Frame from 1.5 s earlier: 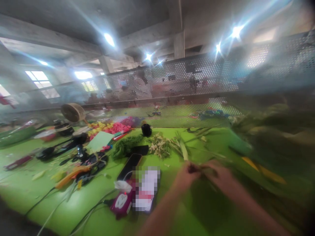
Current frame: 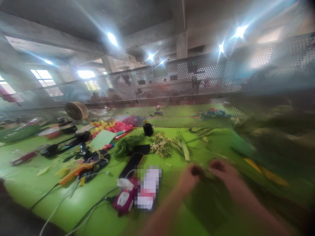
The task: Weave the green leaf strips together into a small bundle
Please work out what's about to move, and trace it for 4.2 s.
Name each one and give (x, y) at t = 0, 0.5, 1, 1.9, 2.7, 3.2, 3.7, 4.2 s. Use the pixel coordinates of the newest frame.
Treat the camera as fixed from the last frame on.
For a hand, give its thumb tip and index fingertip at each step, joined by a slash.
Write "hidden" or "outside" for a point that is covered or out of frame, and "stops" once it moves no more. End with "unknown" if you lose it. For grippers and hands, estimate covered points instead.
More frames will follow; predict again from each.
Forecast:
right hand: (209, 168)/(211, 167) (210, 166)/(211, 166) (208, 169)/(209, 171) (209, 169)/(209, 165) (206, 175)/(204, 172) (208, 175)/(203, 170) (207, 174)/(202, 168) (207, 172)/(204, 166)

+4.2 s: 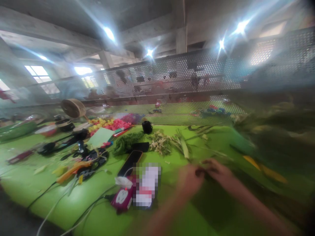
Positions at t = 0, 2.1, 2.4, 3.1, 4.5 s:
left hand: (202, 174)/(206, 172) (191, 157)/(189, 161) (192, 156)/(189, 160) (191, 156)/(188, 160) (204, 171)/(201, 169)
right hand: (206, 170)/(204, 164) (217, 173)/(216, 173) (215, 166)/(214, 169) (208, 163)/(209, 170) unknown

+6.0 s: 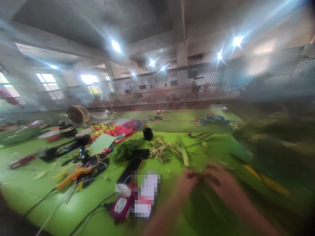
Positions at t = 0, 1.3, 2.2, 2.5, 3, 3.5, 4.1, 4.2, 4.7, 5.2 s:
left hand: (202, 178)/(204, 180) (198, 179)/(202, 177) (199, 178)/(202, 177) (200, 177)/(200, 177) (193, 169)/(192, 171) (196, 168)/(193, 171) (192, 166)/(189, 169) (193, 168)/(189, 170) (200, 168)/(196, 172) (197, 168)/(197, 168)
right hand: (208, 178)/(203, 176) (205, 180)/(203, 182) (208, 175)/(206, 173) (210, 175)/(208, 177) (212, 172)/(210, 171) (210, 172)/(207, 173) (216, 169)/(213, 171) (217, 169)/(214, 170) (212, 173)/(213, 177) (211, 171)/(211, 175)

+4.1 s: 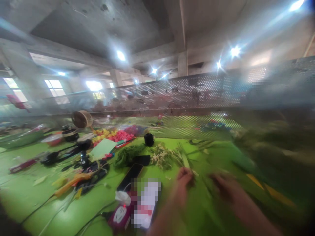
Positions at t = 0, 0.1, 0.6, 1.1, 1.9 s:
small bundle of green leaf strips: (201, 182) (201, 181) (204, 186) (204, 183) (196, 176)
left hand: (193, 174)/(191, 176) (194, 176)/(191, 177) (201, 176)/(197, 180) (199, 175)/(199, 176) (195, 174)/(200, 174)
right hand: (218, 177)/(214, 179) (219, 177)/(216, 178) (213, 181)/(215, 186) (213, 179)/(213, 183) (225, 170)/(226, 173)

